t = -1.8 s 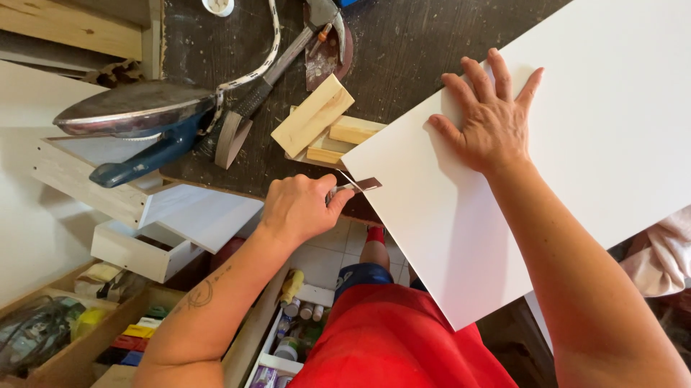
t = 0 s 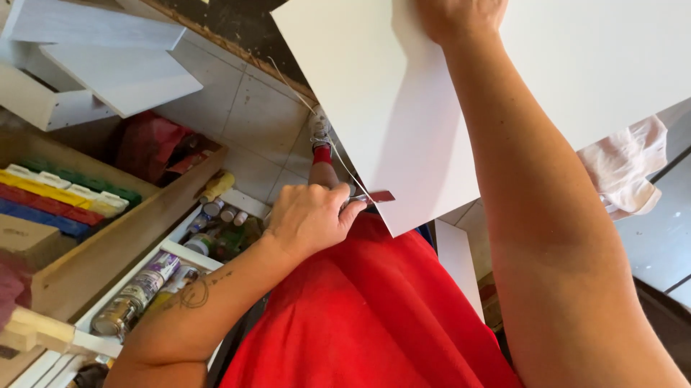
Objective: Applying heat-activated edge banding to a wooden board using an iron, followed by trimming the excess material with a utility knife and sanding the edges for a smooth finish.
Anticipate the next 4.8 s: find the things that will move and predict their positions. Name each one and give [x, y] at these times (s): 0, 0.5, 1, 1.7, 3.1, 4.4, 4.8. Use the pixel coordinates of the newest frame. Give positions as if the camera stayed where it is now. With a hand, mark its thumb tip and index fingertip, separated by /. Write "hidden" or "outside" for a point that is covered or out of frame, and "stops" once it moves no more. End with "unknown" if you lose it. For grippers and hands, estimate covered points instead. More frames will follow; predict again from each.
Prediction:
utility knife: [358, 199] [374, 229] [343, 251] [331, 268] hidden hidden hidden
large white board: hidden hidden [515, 74] [528, 63] [507, 44] [517, 34] [517, 35]
left hand: [359, 207]/[336, 206] [381, 237]/[358, 235] [361, 263]/[333, 266] [347, 238]/[356, 242] [265, 80]/[261, 67] [284, 110]/[278, 98] [271, 92]/[274, 66]

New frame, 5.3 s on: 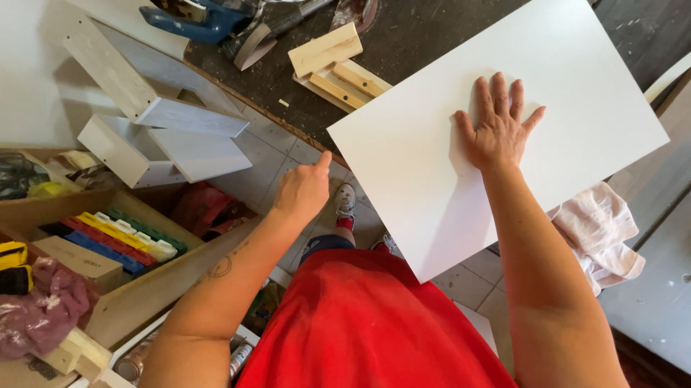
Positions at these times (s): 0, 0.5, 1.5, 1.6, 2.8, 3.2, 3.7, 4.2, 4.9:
utility knife: hidden hidden hidden hidden hidden hidden hidden [314, 203] [324, 134]
large white board: [497, 127] [498, 127] [501, 127] [502, 129] [502, 140] [499, 143] [500, 141] [497, 132] [493, 129]
left hand: [323, 174]/[328, 157] [328, 184]/[333, 166] [357, 228]/[360, 223] [350, 230]/[357, 210] [373, 278]/[383, 255] [371, 278]/[379, 255] [382, 293]/[376, 275] [321, 216]/[315, 202] [321, 136]/[301, 148]
right hand: [457, 111]/[480, 81] [460, 112]/[484, 80] [461, 111]/[486, 79] [462, 111]/[486, 80] [464, 110]/[488, 78] [468, 111]/[487, 85] [466, 109]/[489, 85] [403, 257]/[388, 231] [444, 130]/[467, 92]

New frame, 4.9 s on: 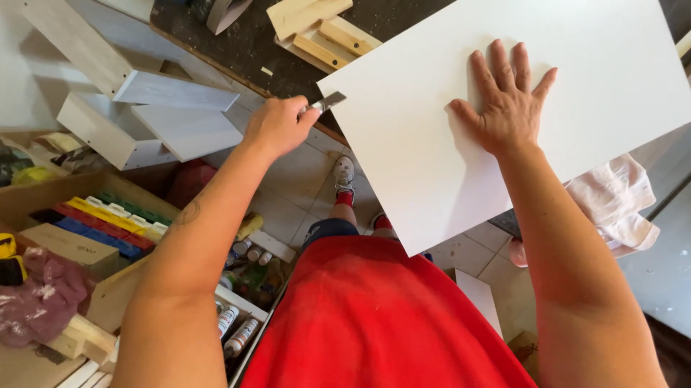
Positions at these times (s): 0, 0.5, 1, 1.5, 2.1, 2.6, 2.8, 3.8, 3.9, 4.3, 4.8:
utility knife: [316, 108] [339, 152] [357, 184] [366, 207] [386, 247] [331, 210] [303, 155] [319, 92] [322, 94] hidden hidden
large white board: [505, 95] [509, 98] [510, 106] [512, 105] [512, 106] [515, 105] [517, 94] stops
left hand: [314, 110]/[293, 125] [338, 155]/[326, 168] [356, 189]/[343, 203] [363, 209]/[353, 222] [387, 248]/[372, 258] [346, 211]/[334, 209] [314, 143]/[310, 141] [313, 104]/[313, 101] [312, 110]/[316, 107] [322, 143]/[325, 139] [339, 193]/[347, 183]

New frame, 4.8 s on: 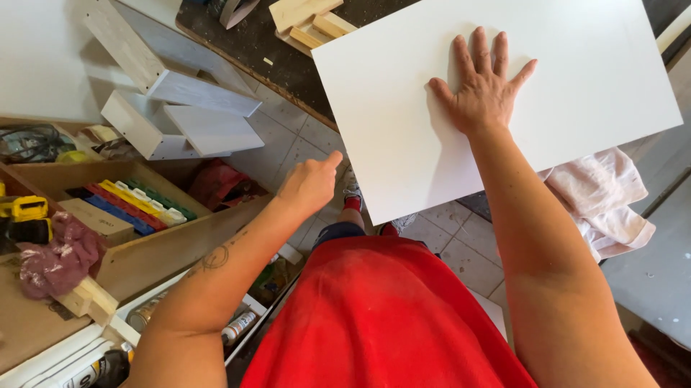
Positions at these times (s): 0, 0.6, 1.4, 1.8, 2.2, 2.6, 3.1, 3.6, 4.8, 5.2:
utility knife: hidden hidden [464, 110] [491, 103] [484, 81] stops
half-round piece of sandpaper: hidden hidden outside outside outside outside outside [340, 153] [367, 153] [355, 121]
large white board: [493, 84] [493, 86] [479, 97] stops
left hand: [324, 173]/[333, 166] [348, 270]/[369, 260] [347, 54]/[340, 45] outside outside outside outside [336, 149]/[355, 160] [361, 156]/[368, 153] [354, 123]/[354, 146]
right hand: [432, 77]/[460, 38] [431, 82]/[458, 41] [464, 129]/[469, 137] [487, 125]/[501, 130] [420, 79]/[432, 63] [361, 63]/[372, 52] [346, 56]/[358, 47] [353, 151]/[357, 137] [393, 76]/[411, 30] [392, 81]/[411, 35]

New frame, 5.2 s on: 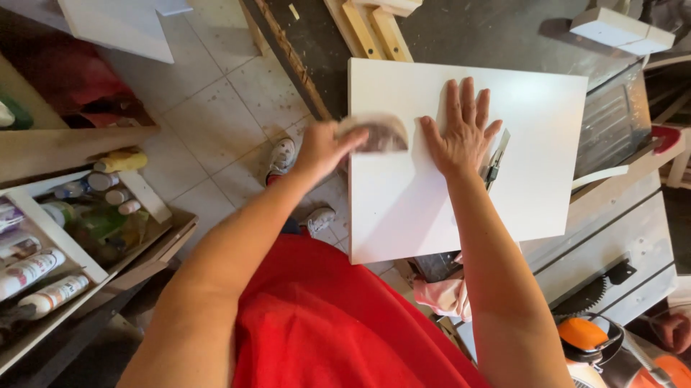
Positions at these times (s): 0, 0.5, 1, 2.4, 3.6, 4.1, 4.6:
half-round piece of sandpaper: [374, 135] [374, 96] [374, 92] [372, 247] [341, 227] [336, 205] [357, 187]
left hand: [367, 134]/[347, 151] [368, 98]/[343, 119] [367, 95]/[350, 120] [372, 246]/[338, 251] [356, 259]/[356, 232] [327, 209]/[331, 189] [359, 194]/[342, 169]
right hand: [422, 115]/[452, 81] [423, 112]/[452, 80] [421, 112]/[449, 80] [420, 116]/[451, 79] [425, 102]/[458, 70] [428, 101]/[466, 69] [429, 102]/[467, 70]

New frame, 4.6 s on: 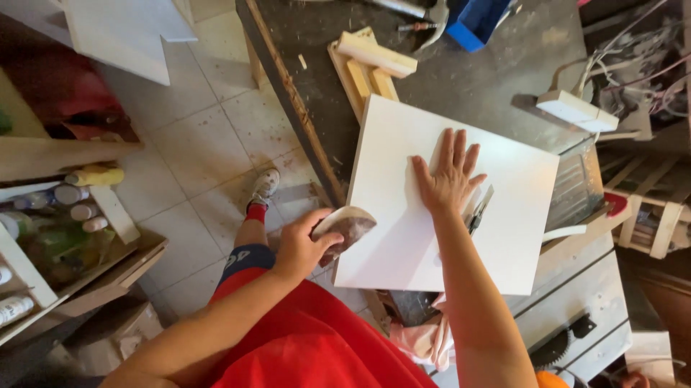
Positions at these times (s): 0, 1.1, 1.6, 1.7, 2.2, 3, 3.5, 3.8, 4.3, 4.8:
half-round piece of sandpaper: [344, 230] [378, 119] [364, 133] [364, 155] [367, 163] [365, 157] [372, 120] [366, 156] [372, 116] [366, 162]
left hand: [345, 236]/[331, 211] [376, 112]/[368, 111] [364, 128]/[353, 127] [361, 153]/[350, 146] [364, 161]/[352, 158] [370, 156]/[355, 156] [368, 114]/[354, 113] [362, 147]/[351, 149] [373, 114]/[355, 116] [366, 161]/[347, 162]

